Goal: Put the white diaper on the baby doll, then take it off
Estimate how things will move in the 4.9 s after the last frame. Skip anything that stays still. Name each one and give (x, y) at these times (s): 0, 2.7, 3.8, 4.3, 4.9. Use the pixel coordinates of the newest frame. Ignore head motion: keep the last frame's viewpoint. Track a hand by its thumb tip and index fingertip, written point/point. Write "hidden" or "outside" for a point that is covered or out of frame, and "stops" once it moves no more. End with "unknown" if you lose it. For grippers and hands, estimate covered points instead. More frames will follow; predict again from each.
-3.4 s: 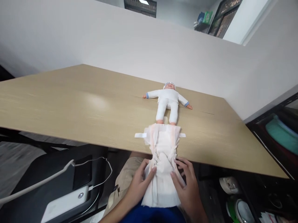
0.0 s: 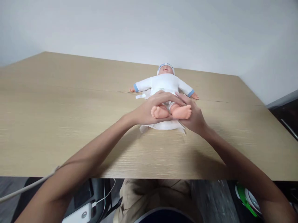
baby doll in white outfit: (166, 90) (163, 103) stops
white diaper: (163, 124) (163, 106) (164, 113) stops
left hand: (178, 119)/(180, 106) (156, 87)/(148, 98) (180, 107)/(178, 101) (179, 108)/(178, 100) (178, 107)/(177, 99)

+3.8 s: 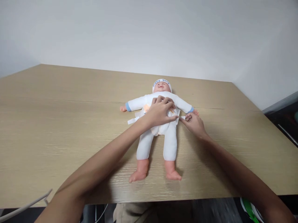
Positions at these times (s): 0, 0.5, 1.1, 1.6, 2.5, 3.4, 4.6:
white diaper: (161, 124) (159, 124) (159, 124) (161, 125) (161, 122) (156, 119) (159, 115)
left hand: (178, 117)/(175, 111) (176, 118)/(175, 110) (175, 117)/(174, 109) (178, 117)/(176, 102) (138, 120)/(133, 121) (150, 106)/(146, 114) (154, 131)/(152, 134)
right hand: (180, 118)/(186, 120) (174, 112)/(179, 116) (175, 110)/(173, 112) (178, 121)/(172, 109) (145, 107)/(142, 104) (152, 102)/(153, 106) (157, 140)/(154, 139)

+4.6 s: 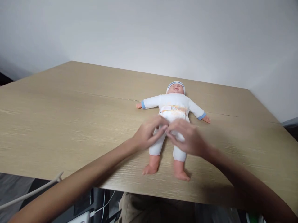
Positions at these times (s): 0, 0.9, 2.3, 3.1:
white diaper: (174, 115) (174, 120) stops
left hand: (168, 130)/(165, 133) (168, 132)/(165, 134) (169, 131)/(171, 128) (165, 128)/(165, 127)
right hand: (169, 139)/(166, 138) (177, 140)/(175, 134) (175, 134)/(178, 135) (181, 139)/(180, 131)

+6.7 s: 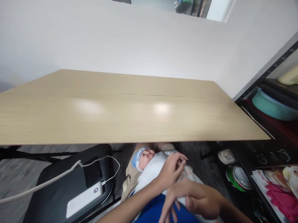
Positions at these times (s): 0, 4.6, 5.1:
baby doll in white outfit: (158, 173) (156, 185) (157, 183)
left hand: (184, 162)/(187, 162) (184, 214)/(187, 193) (185, 219)/(193, 195)

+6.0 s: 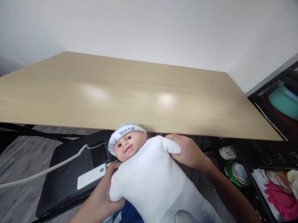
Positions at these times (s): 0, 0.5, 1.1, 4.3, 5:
baby doll in white outfit: (165, 195) (170, 127) (165, 107) (165, 79) (165, 79)
white diaper: hidden hidden hidden (170, 172) (164, 136)
left hand: (125, 192)/(125, 169) (150, 118)/(153, 107) (150, 102)/(142, 100) unknown
right hand: (171, 149)/(165, 140) (185, 115)/(187, 115) (183, 106)/(186, 105) (181, 178)/(181, 174) (171, 135)/(175, 132)

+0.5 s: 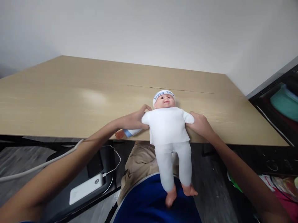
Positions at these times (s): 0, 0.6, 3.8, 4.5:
baby doll in white outfit: (169, 139) (164, 115) (163, 84) (163, 84)
white diaper: hidden hidden (171, 196) (163, 149)
left hand: (149, 127)/(151, 113) (148, 108)/(140, 106) unknown
right hand: (186, 121)/(188, 121) (183, 111)/(186, 110) (183, 197)/(183, 190) (171, 145)/(175, 142)

